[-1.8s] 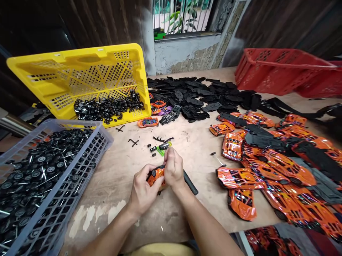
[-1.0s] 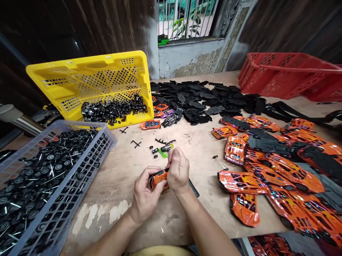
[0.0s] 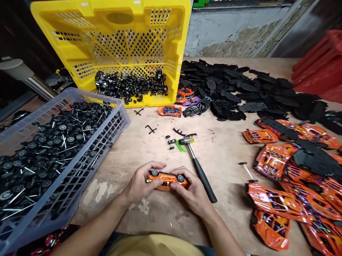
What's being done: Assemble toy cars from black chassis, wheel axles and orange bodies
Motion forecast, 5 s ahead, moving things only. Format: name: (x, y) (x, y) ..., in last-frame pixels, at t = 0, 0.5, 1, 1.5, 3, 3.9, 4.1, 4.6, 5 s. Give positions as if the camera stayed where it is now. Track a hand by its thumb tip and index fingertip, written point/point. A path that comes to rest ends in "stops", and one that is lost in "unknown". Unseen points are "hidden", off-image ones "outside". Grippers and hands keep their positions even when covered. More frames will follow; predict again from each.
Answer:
orange toy car: (167, 179) (167, 186) (166, 187) (163, 184) (169, 180) (163, 182) (164, 181) (166, 181) (165, 178)
left hand: (162, 180)/(164, 172) (162, 186)/(163, 182) (162, 186)/(161, 182) (159, 190)/(164, 179) (159, 184)/(167, 176) (170, 187)/(167, 178) (167, 188)/(167, 188) (167, 191)/(170, 178) (166, 190)/(168, 167)
right hand: (172, 183)/(171, 176) (172, 189)/(171, 183) (172, 188)/(171, 183) (161, 190)/(161, 182) (172, 186)/(171, 177) (145, 197)/(162, 176) (148, 184)/(161, 176) (164, 193)/(171, 181) (162, 185)/(166, 176)

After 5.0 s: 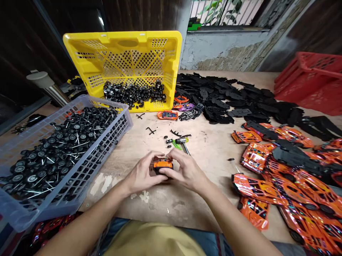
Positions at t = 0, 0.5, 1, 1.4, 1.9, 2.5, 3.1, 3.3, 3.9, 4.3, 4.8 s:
orange toy car: (162, 164) (158, 167) (161, 170) (161, 170) (158, 172) (160, 172) (157, 168) (158, 167) (160, 169) (162, 163) (164, 169)
small hammer with yellow tip and black handle: (186, 149) (186, 149) (186, 149) (186, 149) (186, 149) (184, 155) (169, 187) (173, 185) (196, 169) (198, 169) (196, 191)
left hand: (164, 174)/(165, 156) (150, 159)/(147, 156) (152, 160)/(151, 165) (152, 161)/(150, 169) (155, 169)/(158, 168) (154, 177)/(155, 165) (159, 175)/(156, 170) (158, 175)/(156, 169) (162, 173)/(164, 168) (160, 176)/(166, 167) (160, 179)/(163, 162)
right hand: (161, 168)/(164, 162) (169, 166)/(164, 163) (176, 157)/(168, 159) (165, 177)/(168, 160) (161, 170)/(160, 169) (181, 161)/(185, 155) (184, 201)/(176, 183) (183, 197)/(176, 181) (197, 172)/(195, 164) (199, 175)/(194, 160) (202, 203)/(192, 182)

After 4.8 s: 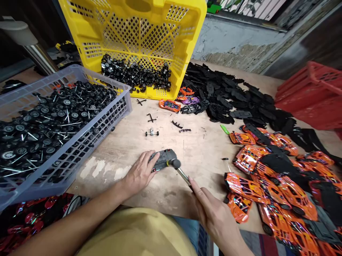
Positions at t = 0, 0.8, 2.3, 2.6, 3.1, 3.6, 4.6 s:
orange toy car: (162, 160) (161, 159) (162, 163) (162, 167) (164, 168) (167, 175) (155, 165)
small hammer with yellow tip and black handle: (191, 185) (208, 175) (208, 175) (208, 175) (208, 175) (208, 175) (206, 170)
left hand: (156, 169)/(162, 154) (159, 159)/(162, 157) (158, 166)/(162, 154) (152, 169)/(160, 160) (156, 171)/(166, 159) (166, 180)/(174, 169) (161, 165)/(151, 172)
right hand: (196, 196)/(189, 176) (168, 163)/(169, 156) (169, 167)/(168, 160) (169, 172)/(171, 160) (170, 177)/(170, 169) (168, 182)/(169, 172) (204, 171)/(207, 166)

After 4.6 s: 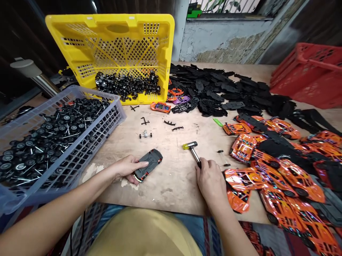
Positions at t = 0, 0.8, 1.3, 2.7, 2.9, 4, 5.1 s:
orange toy car: (148, 165) (152, 164) (152, 168) (167, 168) (163, 169) (282, 147) hidden
small hammer with yellow tip and black handle: (200, 165) (197, 171) (179, 166) (188, 177) (185, 180) (171, 149) (171, 149)
left hand: (151, 163)/(146, 173) (157, 162)/(149, 174) (156, 161)/(148, 174) (177, 167)/(176, 177) (172, 169)/(166, 178) (217, 162)/(222, 163) (160, 109)/(163, 112)
right hand: (198, 167)/(201, 161) (193, 178)/(189, 161) (181, 165)/(176, 150) (190, 179)/(190, 164) (190, 185)/(187, 165) (273, 153)/(285, 145) (174, 147)/(169, 142)

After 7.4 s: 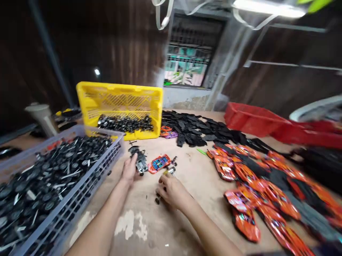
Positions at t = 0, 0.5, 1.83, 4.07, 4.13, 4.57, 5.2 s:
black car chassis: (139, 161) (139, 165) (143, 167) hidden (136, 170) (136, 170) (141, 175)
wheel axle with gearbox: (159, 196) (156, 190) hidden hidden (143, 176) (143, 179) (143, 185)
metal axle with black wheels: hidden hidden hidden hidden (81, 150) (127, 156) (140, 163)
left hand: (139, 152)/(140, 159) (144, 165)/(143, 167) (152, 167)/(150, 164) unknown
right hand: (159, 190)/(159, 187) (159, 185)/(160, 185) (152, 172)/(151, 165) (81, 157)/(84, 155) (77, 149)/(81, 148) (135, 157)/(129, 154) (150, 167)/(141, 161)

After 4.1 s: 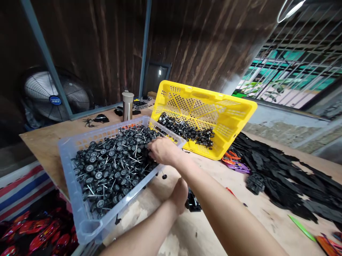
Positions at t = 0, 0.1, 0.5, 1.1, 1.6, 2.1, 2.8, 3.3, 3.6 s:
orange car body with blue interior: (230, 192) (230, 192) (230, 192) (230, 192) (222, 201) (224, 182) (222, 227) (215, 213) (213, 209)
black car chassis: hidden (194, 194) (197, 196) (200, 206) (195, 194) (190, 189) (201, 204) (212, 206) (210, 203)
wheel axle with gearbox: hidden (196, 204) (199, 209) (199, 217) (196, 205) (194, 200) hidden hidden hidden
metal axle with black wheels: hidden (153, 145) (196, 177) (207, 193) (195, 180) (191, 175) hidden hidden hidden
right hand: (151, 151)/(152, 150) (152, 143)/(153, 142) (207, 183)/(200, 175) (219, 206)/(211, 192) (225, 218)/(221, 195) (234, 190)/(229, 192) (224, 235)/(225, 214) (216, 224)/(215, 203) (211, 226)/(215, 204)

